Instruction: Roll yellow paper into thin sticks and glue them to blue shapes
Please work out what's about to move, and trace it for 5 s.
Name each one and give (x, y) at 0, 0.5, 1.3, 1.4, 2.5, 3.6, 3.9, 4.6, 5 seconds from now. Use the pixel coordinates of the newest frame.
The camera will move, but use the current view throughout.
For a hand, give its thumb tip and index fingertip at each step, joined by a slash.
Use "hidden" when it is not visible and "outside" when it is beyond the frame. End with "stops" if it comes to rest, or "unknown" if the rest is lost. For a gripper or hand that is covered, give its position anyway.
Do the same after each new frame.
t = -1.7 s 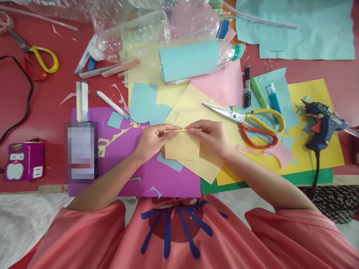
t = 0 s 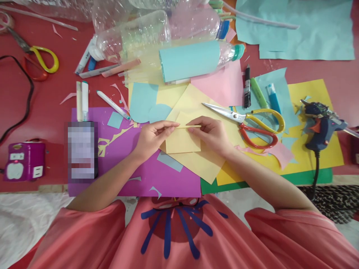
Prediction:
yellow paper rolled into a stick: (183, 138) (184, 138) (183, 136) (183, 136) (183, 134) (182, 130) (186, 131) (187, 141) (187, 141)
left hand: (176, 128)/(179, 127) (176, 126)/(177, 125) (177, 129)/(178, 128) (177, 130)/(180, 130) (178, 130)/(176, 129) (174, 128)/(173, 126) (179, 139)/(184, 139) (188, 167)/(189, 119) (188, 165)/(186, 118)
right hand: (188, 129)/(186, 129) (189, 127)/(189, 132) (188, 129)/(187, 129) (187, 130)/(186, 130) (186, 131)/(187, 128) (186, 128)/(189, 130) (189, 125)/(191, 129) (182, 138)/(182, 146) (178, 143)/(190, 151)

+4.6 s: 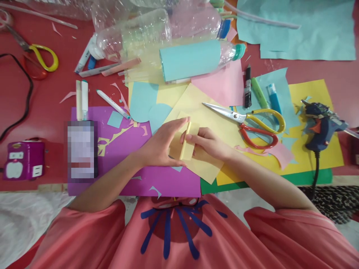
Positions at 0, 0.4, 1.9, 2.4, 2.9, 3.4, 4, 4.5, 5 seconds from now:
yellow paper rolled into a stick: (187, 141) (186, 141) (176, 132) (177, 131) (177, 131) (172, 127) stops
dark blue hot glue gun: (323, 123) (323, 123) (323, 123) (323, 121) (290, 114) (230, 102) (219, 116) stops
left hand: (188, 167)/(189, 119) (188, 165)/(186, 118) (181, 134)/(173, 135) (182, 132)/(174, 134) (181, 131)/(173, 132) (178, 128)/(170, 129) stops
right hand: (182, 138)/(182, 146) (178, 142)/(190, 151) (227, 132)/(221, 136) (300, 135)/(333, 143) unknown

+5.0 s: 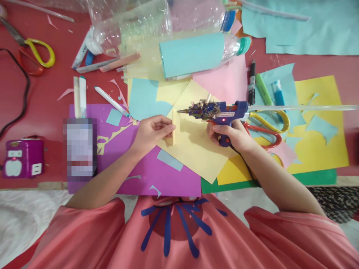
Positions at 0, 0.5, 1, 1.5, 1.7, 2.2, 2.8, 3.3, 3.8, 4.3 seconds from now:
yellow paper rolled into a stick: (174, 126) (172, 124) (169, 121) (164, 117) (163, 116) (163, 116) (170, 122) (173, 126) (172, 123) (169, 121)
dark blue hot glue gun: (221, 115) (218, 119) (214, 124) (211, 128) (211, 129) (213, 127) (218, 121) (221, 118) (222, 116) (265, 102)
left hand: (178, 128)/(172, 128) (176, 126)/(169, 126) (170, 122)/(166, 123) (167, 116)/(162, 119) (165, 115)/(160, 117) (166, 114)/(159, 118) (171, 123)/(167, 124) (176, 127)/(170, 128) (173, 125)/(169, 126) (173, 122)/(167, 123)
right hand: (210, 129)/(214, 135) (207, 132)/(214, 139) (203, 137)/(212, 143) (201, 142)/(210, 145) (201, 142)/(209, 145) (202, 141)/(211, 145) (206, 136)/(214, 140) (209, 131)/(217, 139) (210, 129)/(214, 134) (261, 106)/(246, 115)

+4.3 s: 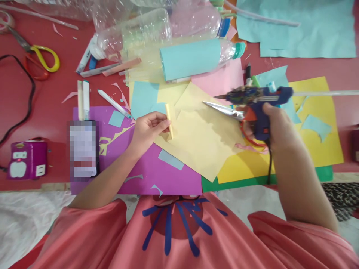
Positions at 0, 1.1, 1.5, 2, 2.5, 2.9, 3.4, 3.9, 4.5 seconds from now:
yellow paper rolled into a stick: (169, 121) (168, 120) (166, 118) (174, 122) (179, 126) (181, 126) (181, 128) stops
dark blue hot glue gun: (259, 102) (314, 120) stops
left hand: (173, 122)/(168, 124) (171, 119)/(167, 122) (170, 117)/(164, 121) (177, 124)/(170, 125) (183, 130)/(173, 130) (180, 132)/(176, 130) (179, 131)/(174, 131) (179, 133)/(174, 123) (176, 132)/(174, 120)

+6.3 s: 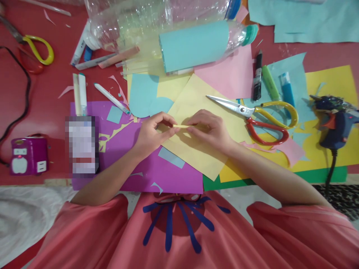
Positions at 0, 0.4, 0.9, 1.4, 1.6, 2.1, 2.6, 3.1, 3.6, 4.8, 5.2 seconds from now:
left hand: (182, 128)/(174, 127) (182, 130)/(171, 127) (182, 135)/(173, 119) (181, 135)/(176, 118) (181, 134)/(176, 117) (168, 122)/(165, 109) (167, 115)/(167, 118) (169, 119)/(165, 122) (153, 112)/(153, 124) (179, 128)/(181, 130) (179, 127)/(182, 124)
right hand: (185, 129)/(185, 130) (186, 129)/(185, 130) (186, 130)/(184, 131) (186, 131)/(184, 132) (185, 131)/(184, 132) (189, 125)/(189, 126) (190, 124)/(190, 124) (191, 123)/(191, 125) (189, 126)/(189, 127) (190, 133)/(184, 127) (190, 128)/(184, 127)

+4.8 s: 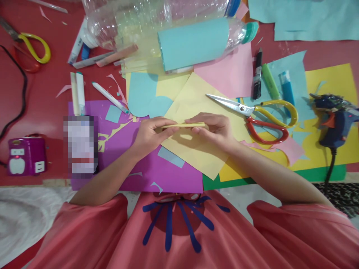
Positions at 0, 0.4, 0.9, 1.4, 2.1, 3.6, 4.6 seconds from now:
yellow paper rolled into a stick: (184, 126) (184, 125) (183, 124) (182, 114) (167, 87) (172, 102) (172, 102)
small flat yellow paper piece: (185, 134) (185, 134) (185, 134) (185, 134) (185, 134) (182, 127) (182, 136)
left hand: (178, 127)/(180, 129) (178, 127)/(181, 123) (178, 125)/(179, 122) (169, 112)/(162, 113) (161, 106)/(160, 96) (163, 111)/(164, 111) (170, 116)/(168, 112)
right hand: (190, 132)/(184, 127) (190, 127)/(184, 126) (189, 127)/(186, 127) (198, 112)/(202, 116) (188, 123)/(197, 114) (197, 117)/(200, 111) (193, 126)/(194, 119)

